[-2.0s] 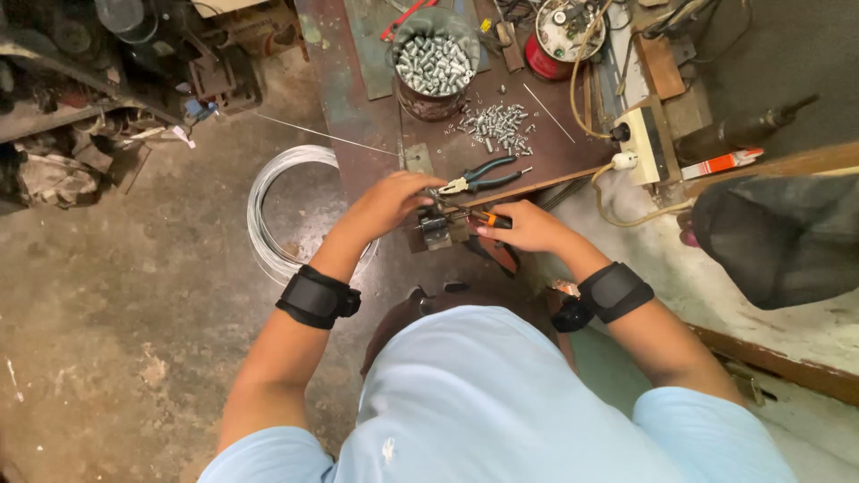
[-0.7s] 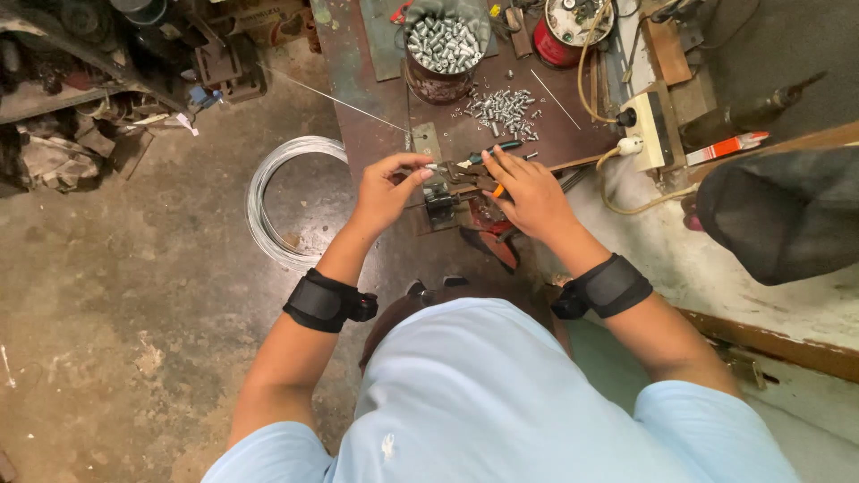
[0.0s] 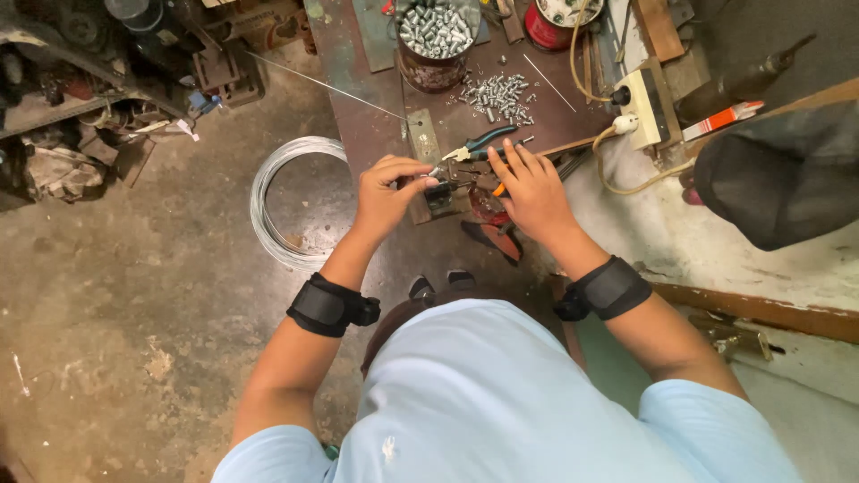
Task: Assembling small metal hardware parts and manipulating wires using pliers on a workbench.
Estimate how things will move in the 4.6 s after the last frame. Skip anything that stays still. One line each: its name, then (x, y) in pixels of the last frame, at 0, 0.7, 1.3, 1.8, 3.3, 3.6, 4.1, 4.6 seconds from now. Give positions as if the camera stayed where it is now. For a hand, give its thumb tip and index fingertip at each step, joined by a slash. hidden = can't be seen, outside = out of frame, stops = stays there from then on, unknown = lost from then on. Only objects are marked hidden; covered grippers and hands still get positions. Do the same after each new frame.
orange-handled cutters: (491, 181) (496, 191) (498, 192) (500, 193) (520, 168) (534, 156) (547, 131) (554, 136)
small metal spring: (435, 172) (442, 183) (442, 189) (444, 190) (447, 189) (430, 183) (410, 169) (396, 154)
left hand: (432, 182)/(429, 169) (442, 194)/(435, 184) (444, 200)/(434, 185) (448, 201)/(444, 188) (445, 196)/(449, 187) (430, 192)/(434, 175) (411, 177)/(407, 163) (394, 160)/(396, 148)
right hand: (503, 197)/(491, 149) (512, 214)/(506, 169) (515, 209)/(515, 173) (517, 203)/(517, 174) (519, 183)/(529, 170) (528, 171)/(541, 163) (533, 146)/(566, 128) (490, 161)/(495, 145)

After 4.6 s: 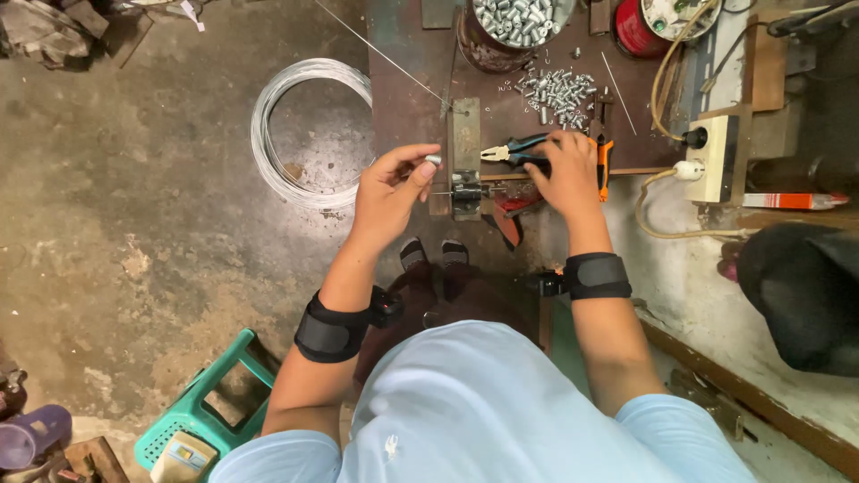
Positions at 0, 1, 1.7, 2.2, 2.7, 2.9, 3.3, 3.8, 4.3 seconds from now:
teal-handled pliers: (517, 152) (532, 218) (500, 286) (493, 291) (490, 287) (492, 291) (492, 293) (488, 281) (487, 269)
small metal spring: (434, 160) (455, 199) (450, 225) (449, 231) (454, 230) (452, 230) (450, 230) (444, 228) (447, 236)
left hand: (431, 168)/(435, 151) (450, 205)/(455, 184) (444, 233)/(447, 213) (448, 241)/(452, 221) (452, 238)/(456, 219) (451, 238)/(457, 221) (449, 239)/(449, 223) (440, 235)/(446, 217) (449, 250)/(450, 231)
right hand: (528, 167)/(539, 151) (572, 198)/(533, 194) (525, 274)/(487, 257) (524, 276)/(489, 255) (511, 266)/(488, 265) (515, 270)/(486, 261) (516, 270)/(485, 261) (508, 262)/(482, 254) (511, 257)/(484, 234)

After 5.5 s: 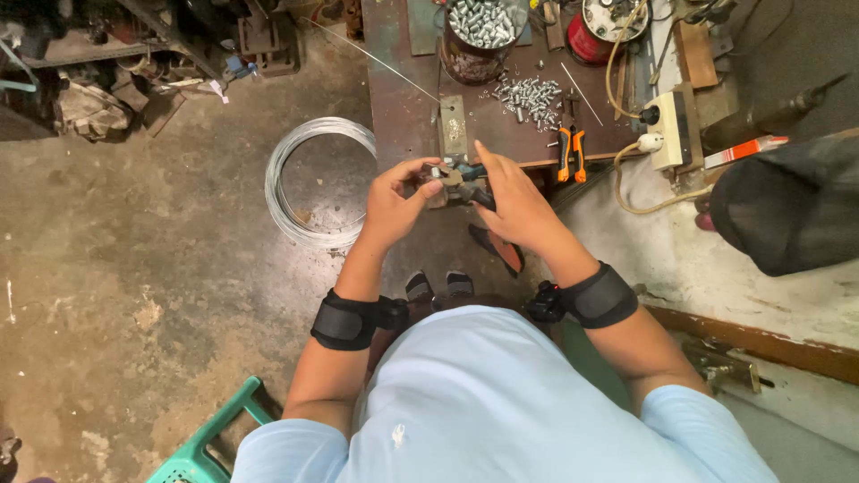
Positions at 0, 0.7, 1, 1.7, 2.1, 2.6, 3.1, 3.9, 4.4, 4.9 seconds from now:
teal-handled pliers: (466, 182) (464, 178) (461, 187) (476, 202) (527, 153) (514, 139) stops
small metal spring: (436, 172) (436, 163) (435, 171) (435, 181) (396, 142) (388, 133) (432, 145) (460, 153) (511, 41) hidden
left hand: (439, 185)/(439, 162) (439, 174)/(439, 154) (439, 186)/(437, 162) (435, 193)/(437, 176) (402, 148)/(405, 138) (390, 139)/(387, 129) (431, 155)/(430, 140) (458, 161)/(455, 146) (437, 117)/(439, 89) (446, 106)/(441, 93)
right hand: (474, 204)/(478, 145) (466, 197)/(471, 154) (472, 207)/(468, 166) (494, 223)/(473, 218) (526, 170)/(529, 165) (505, 149)/(526, 136) (479, 145)/(479, 136) (468, 156)/(468, 152) (509, 46)/(523, 43) (503, 61)/(508, 57)

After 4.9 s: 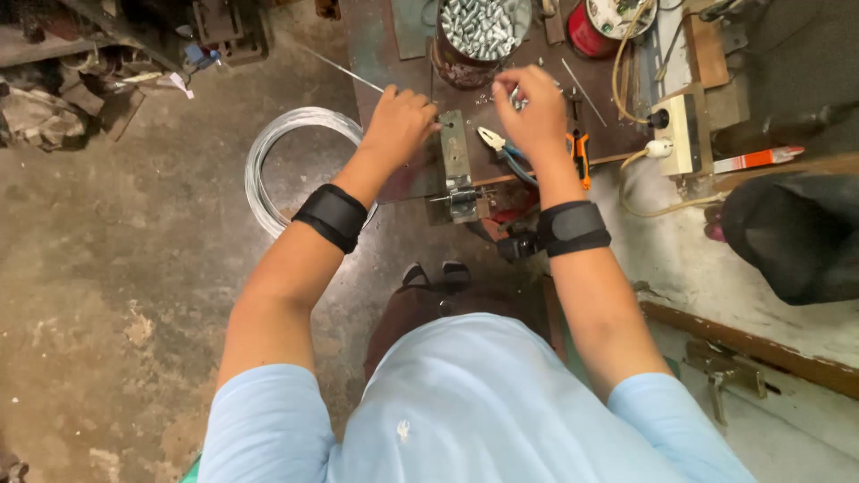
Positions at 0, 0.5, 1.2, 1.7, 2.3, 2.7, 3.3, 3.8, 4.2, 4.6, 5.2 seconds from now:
long thin wire strand: (365, 82) (386, 181) (389, 260) (404, 264) (394, 263) (390, 268) (390, 267) stops
metal crank rod: (479, 192) (480, 194) (474, 177) (469, 179) (469, 179) (469, 179) (469, 181) (472, 191) (474, 218) (480, 231) (475, 195)
left hand: (437, 127)/(432, 115) (409, 137)/(392, 142) (426, 195)/(428, 209) (438, 201)/(439, 205) (436, 201)/(436, 208) (435, 201)/(436, 207) (436, 203)/(437, 208) (435, 204)/(440, 211) (432, 206)/(437, 214) stops
right hand: (497, 86)/(501, 80) (485, 187)/(484, 178) (477, 172)/(479, 164) (475, 156)/(475, 151) (474, 156)/(472, 150) (474, 154)/(473, 148) (476, 156)/(472, 152) (477, 185)/(474, 180) (481, 234)/(481, 225) (495, 250)/(485, 238) (492, 173)/(480, 161)

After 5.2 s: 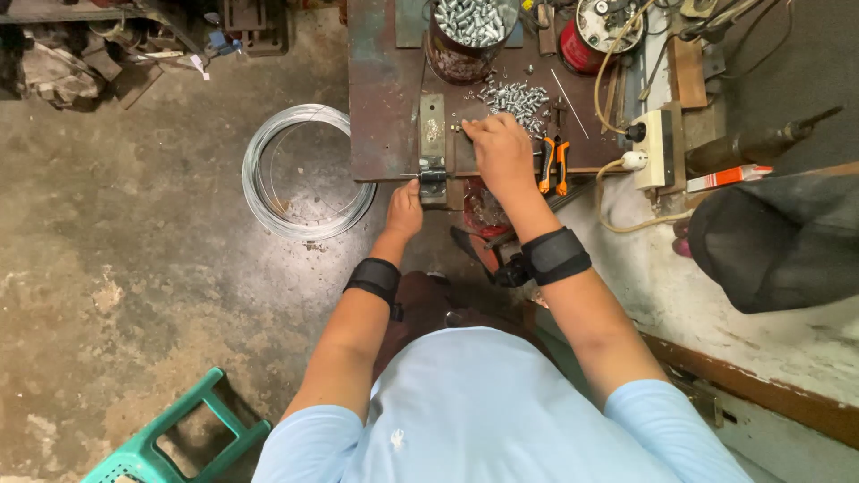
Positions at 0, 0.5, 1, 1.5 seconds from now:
metal crank rod: (454, 152) (454, 196) (456, 156) (457, 166)
right hand: (475, 137)/(464, 123) (469, 227)/(468, 219) (475, 157)/(465, 133) (471, 170)/(467, 158)

